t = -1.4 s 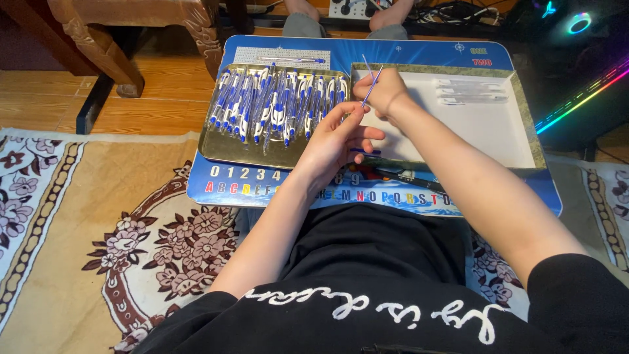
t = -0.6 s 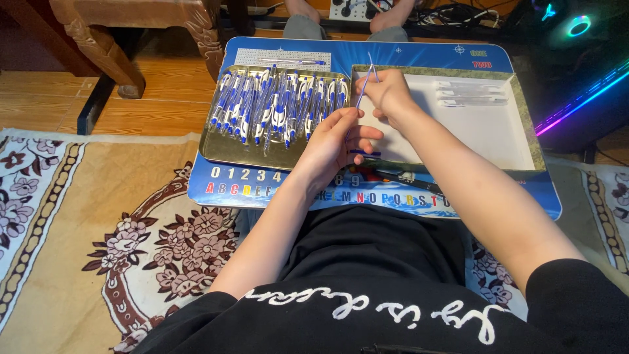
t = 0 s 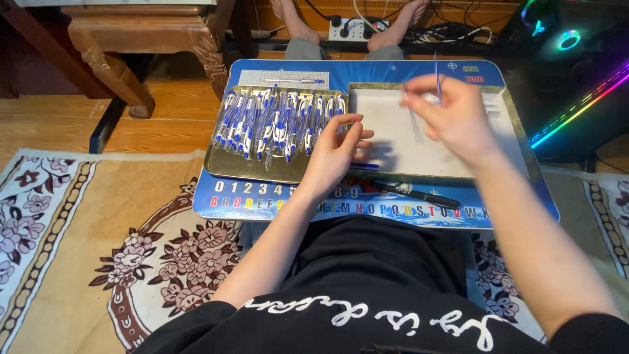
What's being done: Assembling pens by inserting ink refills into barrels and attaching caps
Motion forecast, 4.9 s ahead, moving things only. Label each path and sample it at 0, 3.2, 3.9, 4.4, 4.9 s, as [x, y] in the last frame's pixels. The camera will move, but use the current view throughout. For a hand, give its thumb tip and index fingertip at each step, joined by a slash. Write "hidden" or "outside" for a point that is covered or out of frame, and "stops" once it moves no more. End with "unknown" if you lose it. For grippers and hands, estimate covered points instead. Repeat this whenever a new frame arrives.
clear pen barrel with white clip: hidden [218, 69] [248, 82] [319, 93] [343, 106]
blue pen cap: hidden hidden [247, 48] [299, 48] [323, 74]
left hand: [359, 126]/[363, 120] [222, 58]/[223, 59] [255, 67]/[264, 63] [313, 74]/[317, 66] [342, 96]/[342, 87]

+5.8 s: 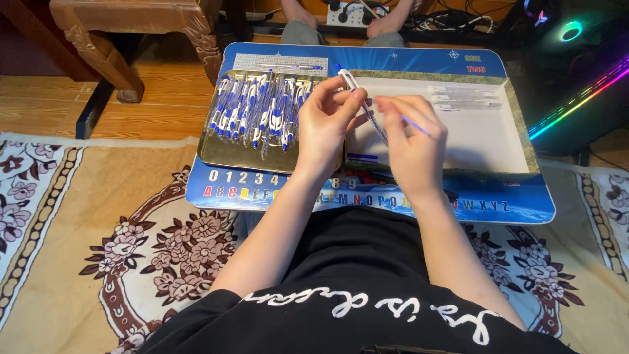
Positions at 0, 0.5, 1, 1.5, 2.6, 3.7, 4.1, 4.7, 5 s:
blue ink refill: [413, 124] [426, 104] [441, 91] [444, 114] [385, 135] [452, 105] [439, 106] [438, 80] [467, 38]
clear pen barrel with white clip: [364, 106] [375, 112] [376, 115] [374, 115] [364, 115] [385, 112] [395, 83] [393, 58] [397, 48]
blue pen cap: [338, 68] [367, 70] [375, 69] [402, 94] hidden [362, 155] stops
left hand: [361, 91]/[350, 79] [384, 99]/[374, 82] [389, 104]/[381, 91] [391, 122]/[380, 109] [379, 117]/[374, 104] [356, 98]/[359, 90] [362, 108]/[367, 100] stops
right hand: [385, 100]/[375, 98] [413, 90]/[391, 92] [442, 82]/[418, 80] [402, 102]/[398, 96] [372, 156]/[368, 151] [431, 83]/[408, 80] [409, 89]/[395, 71] [393, 72]/[383, 62] [413, 29]/[415, 24]

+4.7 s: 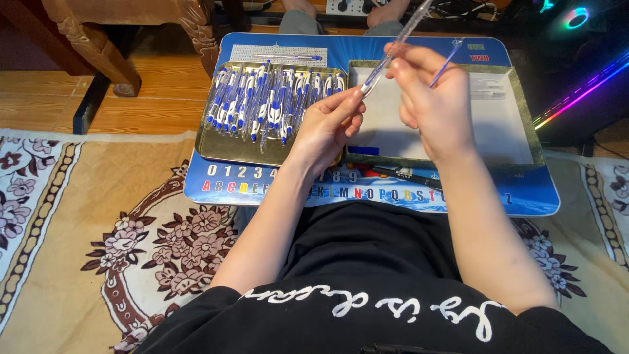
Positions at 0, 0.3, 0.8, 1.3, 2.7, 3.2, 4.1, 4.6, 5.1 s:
blue ink refill: [442, 69] [473, 24] [545, 46] [494, 122] [484, 110] [479, 103] [455, 57] [405, 57] [381, 45]
clear pen barrel with white clip: [395, 47] [400, 36] [493, 41] [474, 129] [470, 110] [469, 104] stops
blue ink refill: hidden [368, 84] [362, 74] [351, 71] [348, 71] [349, 70] [373, 84] [362, 76] [357, 82]
left hand: [359, 98]/[368, 92] [359, 98]/[371, 89] [352, 95]/[363, 86] [346, 90]/[355, 84] [343, 90]/[352, 83] [343, 89]/[353, 84] [361, 100]/[366, 94] [354, 95]/[360, 86] [352, 96]/[358, 90]
right hand: [395, 61]/[385, 51] [417, 15]/[418, 10] [497, 49]/[483, 43] [481, 135]/[479, 131] [488, 111]/[476, 107] [483, 106]/[477, 99] [418, 53]/[401, 39] [374, 59]/[363, 52] [355, 66]/[352, 66]

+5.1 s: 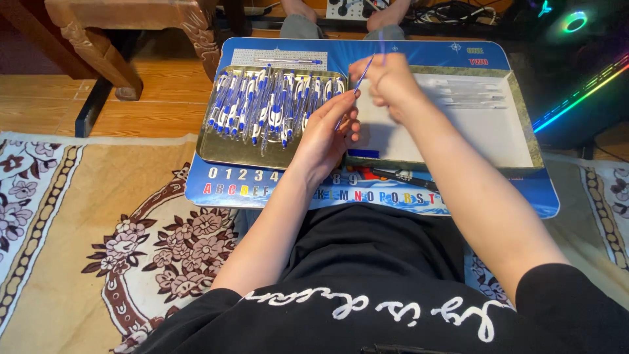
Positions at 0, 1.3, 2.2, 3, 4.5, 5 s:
blue ink refill: [381, 49] [389, 55] [489, 127] [492, 140] [456, 92] [406, 104]
blue ink refill: [358, 86] [345, 74] hidden hidden hidden hidden
clear pen barrel with white clip: hidden hidden hidden hidden [284, 86] [376, 105]
left hand: [353, 99]/[359, 94] [343, 94]/[348, 97] [370, 116]/[379, 112] [358, 115]/[370, 112] [279, 109]/[264, 75] [368, 115]/[378, 116]
right hand: [356, 70]/[353, 70] [364, 71]/[353, 71] [465, 145]/[470, 147] [468, 154]/[481, 164] [427, 92]/[418, 107] [380, 98]/[374, 100]

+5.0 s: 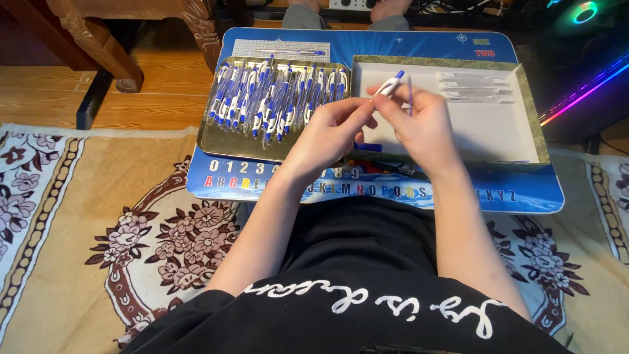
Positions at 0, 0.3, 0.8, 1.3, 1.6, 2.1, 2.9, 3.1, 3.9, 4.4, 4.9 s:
blue ink refill: [410, 95] [415, 102] [394, 111] [395, 128] [410, 94] [432, 80] [423, 86] [387, 105] hidden hidden [431, 76]
clear pen barrel with white clip: [378, 96] [371, 95] [351, 103] [350, 104] [369, 109] [366, 106] [366, 106] [367, 107] [370, 109] [371, 105] [377, 87]
blue pen cap: [400, 75] [387, 65] [347, 49] [337, 55] [376, 66] [388, 82] [387, 98] hidden hidden hidden [368, 141]
left hand: [371, 106]/[381, 107] [378, 108]/[369, 96] [346, 81]/[352, 81] [350, 81]/[344, 76] [379, 100]/[373, 84] [378, 111]/[368, 97] [376, 111]/[373, 107] [375, 110]/[373, 107] [376, 113]/[376, 109] [376, 108]/[377, 103] [354, 97]/[357, 92]
right hand: [383, 89]/[376, 91] [434, 76]/[399, 75] [389, 99]/[371, 86] [378, 104]/[358, 97] [411, 92]/[388, 88] [410, 93]/[395, 85] [396, 103]/[397, 92] [372, 131]/[373, 124] [366, 144]/[364, 141] [362, 133]/[360, 132] [417, 68]/[382, 66]

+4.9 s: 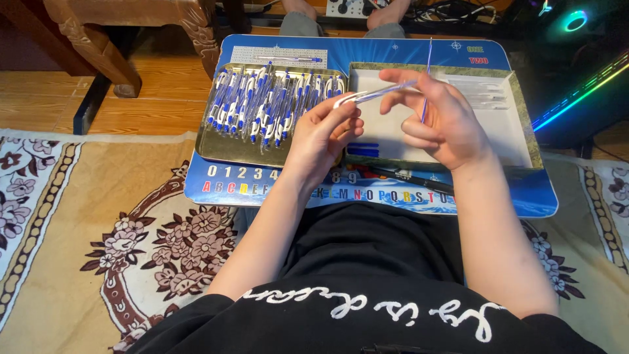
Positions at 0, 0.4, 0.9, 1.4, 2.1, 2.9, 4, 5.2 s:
blue ink refill: [428, 83] [427, 69] [555, 24] [488, 112] [486, 109] [401, 76] [369, 68] hidden
clear pen barrel with white clip: [375, 93] [397, 73] [507, 37] [476, 127] [467, 111] stops
blue ink refill: hidden hidden [369, 92] [362, 88] [360, 89] [372, 99] [369, 101] [468, 112]
left hand: [353, 103]/[356, 98] [366, 119]/[372, 108] [357, 110]/[370, 111] [352, 106]/[363, 108] [351, 108]/[362, 110] [361, 113]/[368, 117] [361, 115]/[366, 122] [351, 110]/[365, 117]
right hand: [415, 75]/[380, 73] [397, 81]/[386, 78] [505, 31]/[506, 39] [473, 129]/[473, 125] [486, 121]/[486, 117] [374, 91]/[366, 91] [350, 82]/[353, 90] [452, 99]/[450, 95]

